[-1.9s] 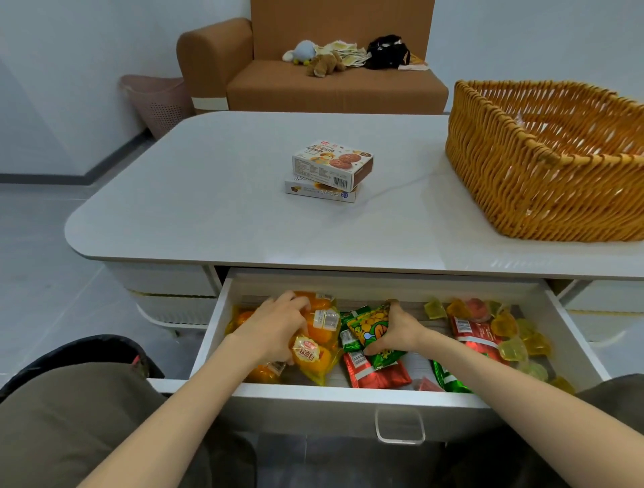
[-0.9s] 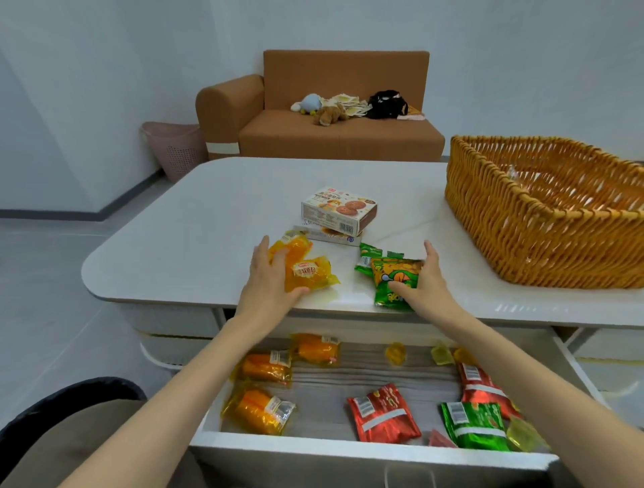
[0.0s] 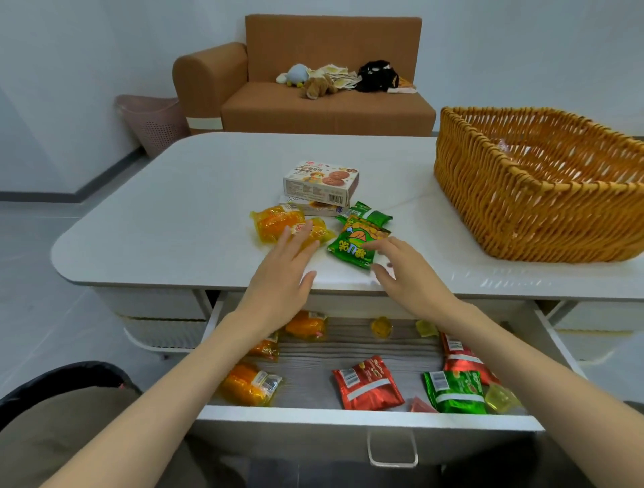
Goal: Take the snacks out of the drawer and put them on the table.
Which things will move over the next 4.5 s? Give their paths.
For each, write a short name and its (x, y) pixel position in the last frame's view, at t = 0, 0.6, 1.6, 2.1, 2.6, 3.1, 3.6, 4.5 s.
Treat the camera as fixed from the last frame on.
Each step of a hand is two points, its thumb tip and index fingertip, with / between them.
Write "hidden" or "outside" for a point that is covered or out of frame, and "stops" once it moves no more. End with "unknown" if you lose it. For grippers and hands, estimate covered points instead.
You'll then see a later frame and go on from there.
red snack bag: (367, 385) (367, 385) (369, 385) (345, 359) (330, 269) (339, 254) (329, 239) (327, 247)
yellow and green jelly cups: (402, 328) (402, 328) (422, 344) (405, 372) (416, 270) (401, 246) (397, 239) (398, 235)
orange and pink jelly cups: (459, 331) (459, 331) (459, 331) (459, 331) (459, 331) (459, 331) (459, 331) (442, 326)
left hand: (318, 267)/(320, 232) (356, 363)/(359, 341) (360, 380)/(365, 357) (338, 342)/(344, 331) (314, 261)/(309, 248) (325, 302)/(341, 279) (325, 275)/(340, 240) (345, 338)/(351, 314)
right hand: (372, 262)/(362, 244) (403, 356)/(390, 326) (408, 353)/(407, 334) (397, 378)/(390, 352) (396, 281)/(397, 259) (399, 258)/(394, 240) (404, 255)/(390, 233) (426, 335)/(434, 316)

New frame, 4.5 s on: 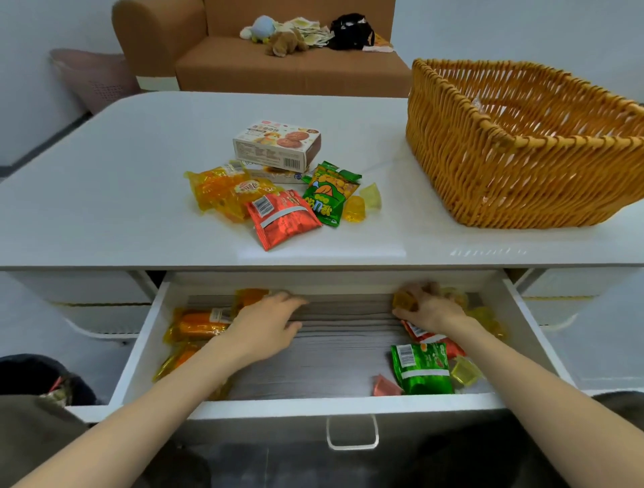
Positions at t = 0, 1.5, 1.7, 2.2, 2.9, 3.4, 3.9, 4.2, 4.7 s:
pair of orange snack packets: (231, 191) (231, 191) (231, 191) (231, 191) (231, 191) (221, 164) (225, 156) stops
pair of green snack bags: (330, 191) (330, 191) (330, 191) (330, 191) (330, 191) (317, 163) (324, 158) stops
red snack bag: (282, 217) (282, 217) (282, 217) (282, 217) (282, 217) (279, 183) (282, 175) stops
yellow and green jelly cups: (361, 203) (361, 203) (361, 203) (361, 203) (361, 203) (360, 186) (385, 193) stops
orange snack packet: (252, 299) (290, 323) (277, 298) (217, 241) (207, 237) (223, 194) (227, 185) stops
orange and pink jelly cups: (409, 299) (371, 328) (363, 328) (376, 219) (365, 221) (340, 187) stops
green snack bag: (423, 368) (423, 368) (423, 368) (423, 368) (423, 368) (423, 368) (423, 368) (423, 368) (347, 369)
red snack bag: (433, 336) (433, 336) (433, 336) (433, 336) (433, 336) (433, 336) (433, 336) (433, 336) (411, 343)
white and brown biscuit box: (278, 145) (278, 145) (278, 145) (278, 145) (278, 145) (273, 129) stops
left hand: (304, 316)/(312, 291) (301, 334)/(304, 293) (294, 317)/(292, 276) (230, 249)/(229, 204) (271, 273)/(271, 227) (283, 217)/(277, 200) (257, 223)/(267, 186) (297, 286)/(314, 264) (346, 341)/(352, 314)
right hand: (393, 309)/(402, 288) (369, 343)/(356, 312) (353, 346)/(349, 315) (354, 235)/(363, 204) (335, 250)/(345, 212) (324, 208)/(318, 186) (348, 204)/(339, 194) (400, 323)/(397, 315) (394, 344)/(383, 321)

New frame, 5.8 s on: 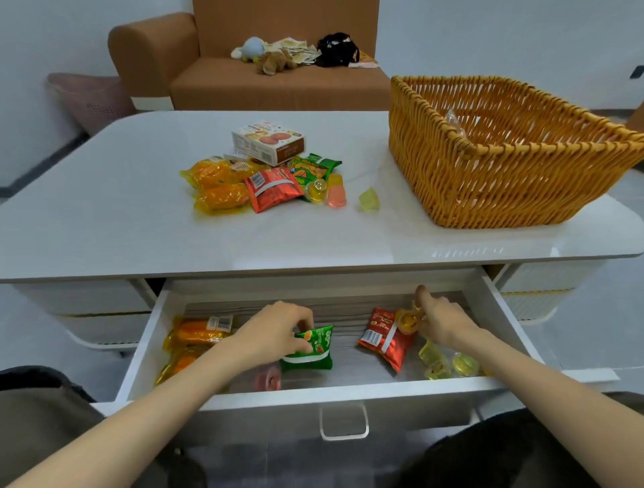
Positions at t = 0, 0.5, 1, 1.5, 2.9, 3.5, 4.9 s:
green snack bag: (308, 348) (254, 235) (266, 225) (269, 215) stops
yellow jelly cups: (409, 320) (347, 237) (325, 211) (316, 204) (321, 202) stops
red snack bag: (387, 338) (387, 338) (387, 338) (387, 338) (316, 364) (263, 291) (216, 222)
pale green jelly cup: hidden (428, 352) (428, 352) (428, 352) (392, 327) (321, 286) (283, 204)
left hand: (317, 343)/(317, 328) (252, 221)/(243, 219) (259, 222)/(242, 199) (281, 251)/(277, 227) (302, 380)/(318, 331) (259, 315)/(259, 287) (263, 268)/(266, 252)
right hand: (422, 320)/(419, 294) (334, 234)/(336, 219) (311, 231)/(314, 183) (322, 239)/(323, 216) (382, 344)/(385, 328) (312, 309)/(313, 296) (329, 332)/(320, 306)

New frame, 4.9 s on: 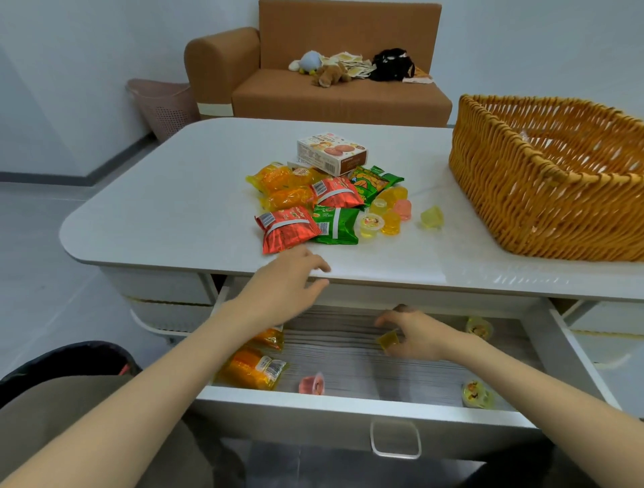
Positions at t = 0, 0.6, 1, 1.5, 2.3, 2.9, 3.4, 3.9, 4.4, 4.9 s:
pink jelly cup: (312, 384) (314, 386) (315, 350) (319, 249) (332, 241) (341, 238) stops
yellow jelly cup: (388, 340) (389, 333) (372, 326) (387, 251) (377, 246) (368, 224) stops
pair of orange snack packets: (256, 357) (256, 357) (256, 357) (256, 357) (256, 357) (256, 357) (256, 357) (265, 354) (316, 337) (370, 340)
left hand: (330, 277)/(332, 262) (307, 394)/(329, 383) (323, 363)/(329, 352) (331, 260)/(323, 230) (341, 263)/(343, 249) (336, 267)/(339, 244) (266, 340)/(280, 308) (258, 378)/(287, 333) (324, 353)/(336, 319) (378, 359)/(393, 321)
right hand: (382, 349)/(373, 320) (378, 342)/(377, 340) (362, 348)/(361, 334) (381, 262)/(376, 245) (372, 259)/(379, 251) (373, 259)/(367, 239) (346, 325)/(339, 321) (342, 336)/(335, 331) (394, 335)/(387, 329) (468, 339)/(457, 320)

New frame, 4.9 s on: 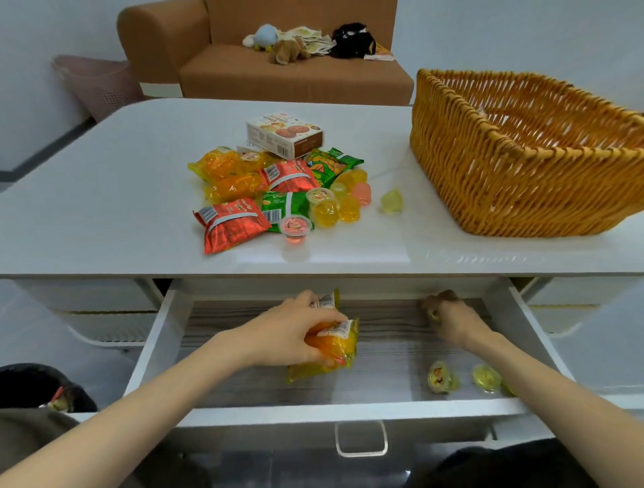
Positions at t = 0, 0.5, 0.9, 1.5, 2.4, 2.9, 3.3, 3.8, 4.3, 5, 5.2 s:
pair of orange snack packets: (327, 339) (293, 294) (201, 226) (174, 206) (184, 198) stops
pale yellow jelly cup: (435, 312) (384, 306) (350, 230) (334, 225) (345, 219) stops
green jelly cup: (442, 377) (442, 377) (442, 377) (442, 377) (442, 377) (442, 377) (442, 377) (442, 377) (443, 375) (324, 295) (278, 254)
green and yellow jelly cups: (491, 379) (491, 379) (491, 379) (491, 379) (491, 379) (491, 379) (491, 379) (499, 364) (483, 349) (404, 291) (380, 232)
left hand: (339, 357)/(354, 314) (313, 310)/(322, 258) (223, 238)/(220, 192) (217, 212)/(193, 165) (231, 237)/(213, 200) (300, 286)/(306, 250) (305, 292)/(311, 278) (430, 352)/(437, 321) (441, 388)/(451, 362) (329, 318)/(335, 284) (288, 275)/(278, 233)
right hand: (433, 323)/(422, 304) (376, 313)/(367, 303) (343, 228)/(340, 219) (334, 231)/(339, 204) (336, 245)/(325, 225) (415, 355)/(404, 340) (478, 393)/(460, 360) (487, 366)/(473, 351) (481, 349)/(463, 339) (394, 290)/(392, 267) (372, 237)/(379, 215)

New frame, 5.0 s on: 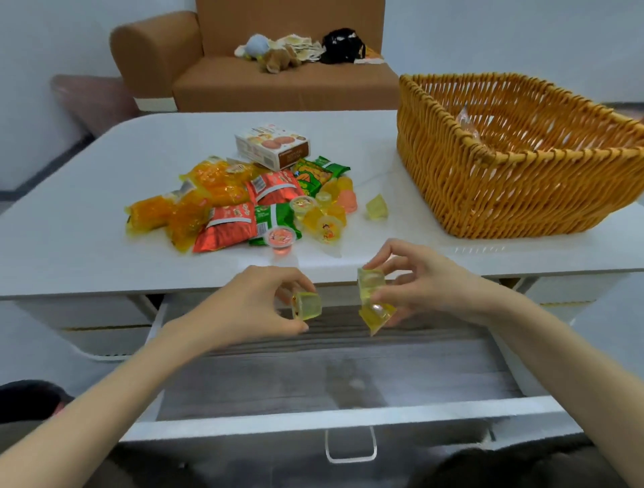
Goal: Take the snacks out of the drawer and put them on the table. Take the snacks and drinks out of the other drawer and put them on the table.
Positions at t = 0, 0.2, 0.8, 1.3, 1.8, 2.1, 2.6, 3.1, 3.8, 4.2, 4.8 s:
green jelly cup: (306, 305) (260, 266) (248, 247) (244, 248) (247, 250) stops
green and yellow jelly cups: (373, 301) (356, 243) (359, 234) (349, 242) (346, 237) stops
white drawer with metal handle: (342, 372) (342, 372) (342, 372) (342, 372) (342, 372) (342, 372) (340, 364) (336, 331) (335, 316) stops
left hand: (311, 328)/(316, 294) (270, 287)/(260, 246) (260, 259)/(247, 231) (253, 261)/(239, 216) (252, 283)/(247, 243) (272, 331)/(271, 268) (253, 420)/(284, 299) (262, 333)/(267, 268) (239, 313)/(255, 292) (256, 295)/(260, 257) (266, 167)/(258, 137)
right hand: (372, 299)/(370, 275) (351, 246)/(358, 224) (369, 217)/(349, 209) (347, 238)/(346, 221) (346, 239)/(340, 227) (330, 270)/(328, 241) (346, 418)/(311, 310) (332, 329)/(322, 265) (344, 281)/(340, 275) (340, 284)/(326, 255) (302, 180)/(299, 158)

